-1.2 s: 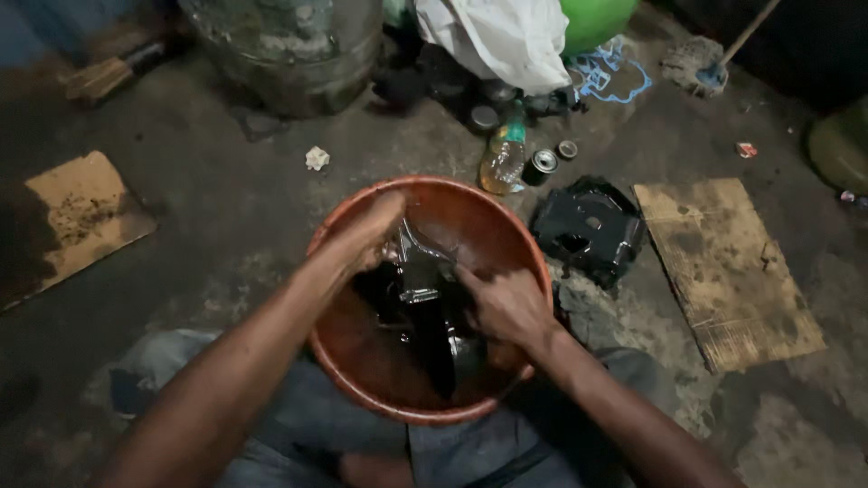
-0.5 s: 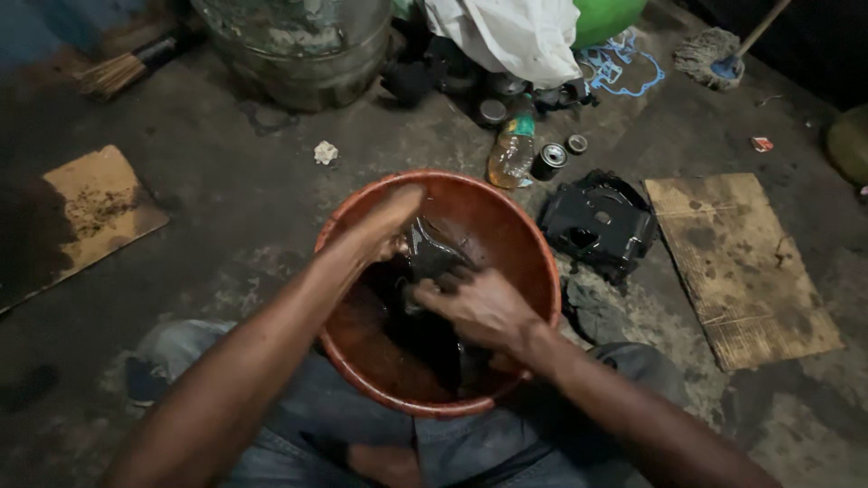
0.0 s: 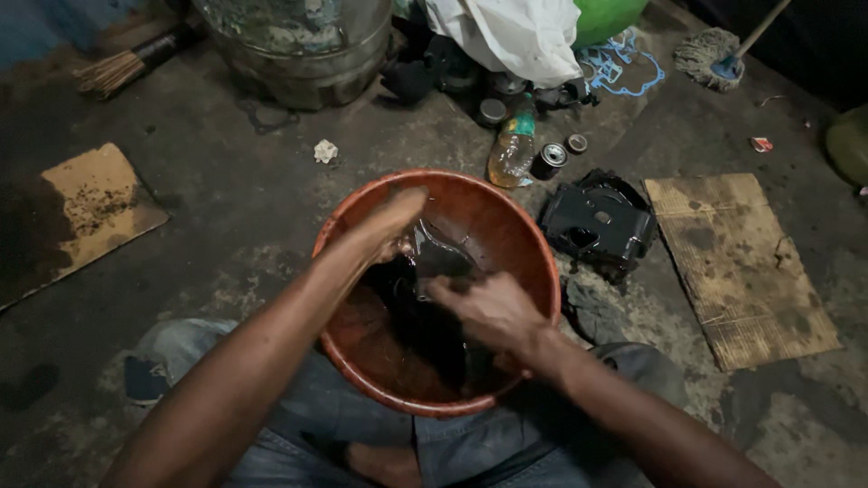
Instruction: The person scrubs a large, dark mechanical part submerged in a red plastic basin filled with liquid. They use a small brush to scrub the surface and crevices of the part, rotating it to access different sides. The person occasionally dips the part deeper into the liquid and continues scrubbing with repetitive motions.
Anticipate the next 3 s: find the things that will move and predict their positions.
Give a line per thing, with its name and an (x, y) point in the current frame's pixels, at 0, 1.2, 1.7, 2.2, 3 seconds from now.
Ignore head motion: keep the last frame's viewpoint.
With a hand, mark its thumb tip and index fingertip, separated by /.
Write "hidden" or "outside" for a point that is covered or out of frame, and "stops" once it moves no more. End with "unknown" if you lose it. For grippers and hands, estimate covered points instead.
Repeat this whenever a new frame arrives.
large black engine cover with round grille: (431, 305) (424, 270) (426, 266) (406, 263) (393, 247)
small scrubbing brush: (431, 289) (454, 258) (424, 237) (470, 224) (497, 264)
left hand: (420, 192)/(424, 199) (391, 197)/(397, 186) (392, 202)/(405, 211) (328, 205)/(340, 205) (306, 192)/(323, 196)
right hand: (468, 310)/(440, 280) (449, 258)/(455, 231) (432, 242)/(433, 220) (473, 227)/(479, 212) (507, 260)/(517, 253)

